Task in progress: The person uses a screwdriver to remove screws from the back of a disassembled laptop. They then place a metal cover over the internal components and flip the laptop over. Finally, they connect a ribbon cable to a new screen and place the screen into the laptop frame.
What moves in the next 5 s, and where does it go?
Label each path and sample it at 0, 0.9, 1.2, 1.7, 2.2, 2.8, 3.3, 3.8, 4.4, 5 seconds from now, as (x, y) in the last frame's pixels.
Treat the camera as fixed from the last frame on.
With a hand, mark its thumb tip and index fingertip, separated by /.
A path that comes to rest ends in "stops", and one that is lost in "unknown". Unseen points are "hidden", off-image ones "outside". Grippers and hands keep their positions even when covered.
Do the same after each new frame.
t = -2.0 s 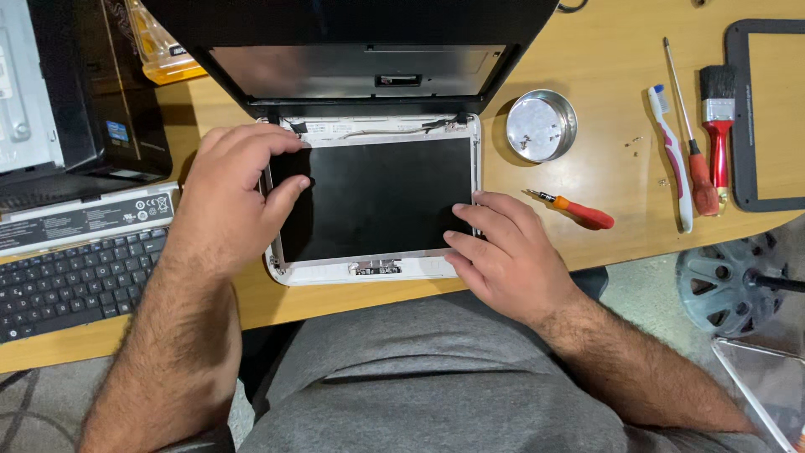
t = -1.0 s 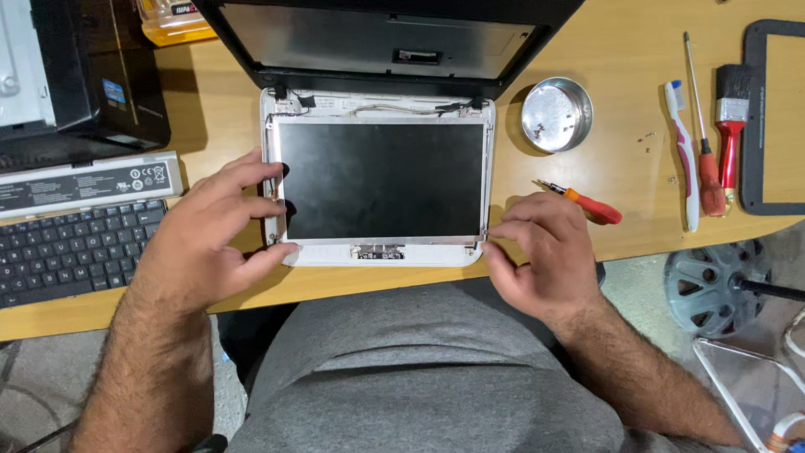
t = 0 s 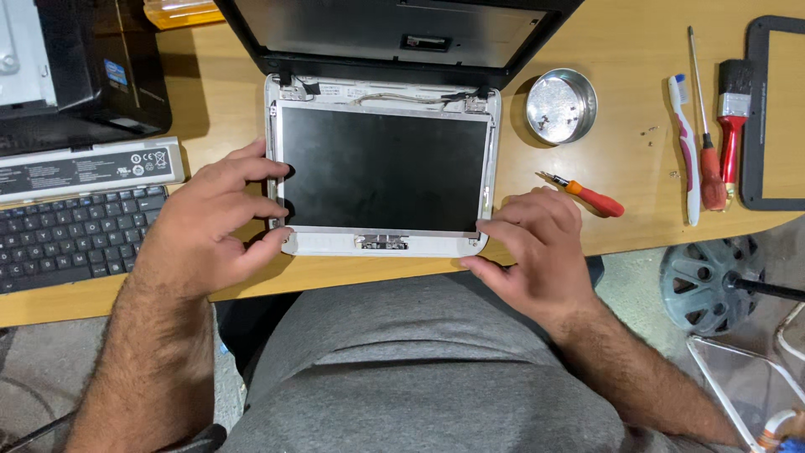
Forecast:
black LCD screen panel: (382, 171) (395, 176) (395, 177) (395, 179) (394, 177) (392, 191) stops
thin grey display cable: (402, 98) (402, 98) (402, 98) (402, 98) (402, 98) (402, 98) (403, 119) (401, 119) (400, 118) (388, 120)
left hand: (289, 229)/(279, 218) (306, 240)/(293, 171) (312, 250)/(298, 195) (309, 245)/(297, 227) (318, 234)/(301, 177) (335, 225)/(313, 193) (386, 215)/(377, 133) (383, 198)/(371, 134) (370, 197)/(363, 116) (358, 193)/(356, 141)
right hand: (458, 260)/(479, 227) (458, 263)/(477, 209) (455, 261)/(478, 207) (454, 263)/(479, 208) (446, 268)/(474, 208) (450, 253)/(472, 202) (413, 223)/(433, 142) (410, 213)/(429, 134) (406, 214)/(436, 118) (410, 195)/(432, 103)

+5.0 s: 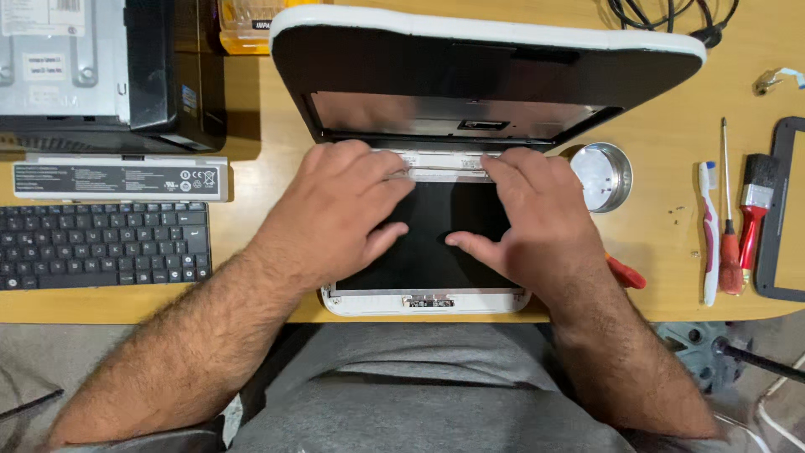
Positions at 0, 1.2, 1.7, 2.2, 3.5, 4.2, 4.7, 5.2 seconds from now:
thin grey display cable: (443, 169) (479, 175) (478, 173) (479, 176) (475, 174) (443, 175) (450, 176) (451, 171)
left hand: (400, 233)/(409, 185) (469, 243)/(481, 190) (472, 269)/(470, 177) (468, 267)/(475, 181) (455, 267)/(462, 196) (408, 234)/(426, 179) (432, 249)/(427, 176) (404, 257)/(419, 197)
right hand: (448, 240)/(487, 159) (451, 237)/(481, 167) (458, 241)/(484, 175) (459, 241)/(485, 172) (460, 239)/(485, 172) (445, 243)/(467, 174) (469, 248)/(479, 183) (629, 265)/(644, 243)

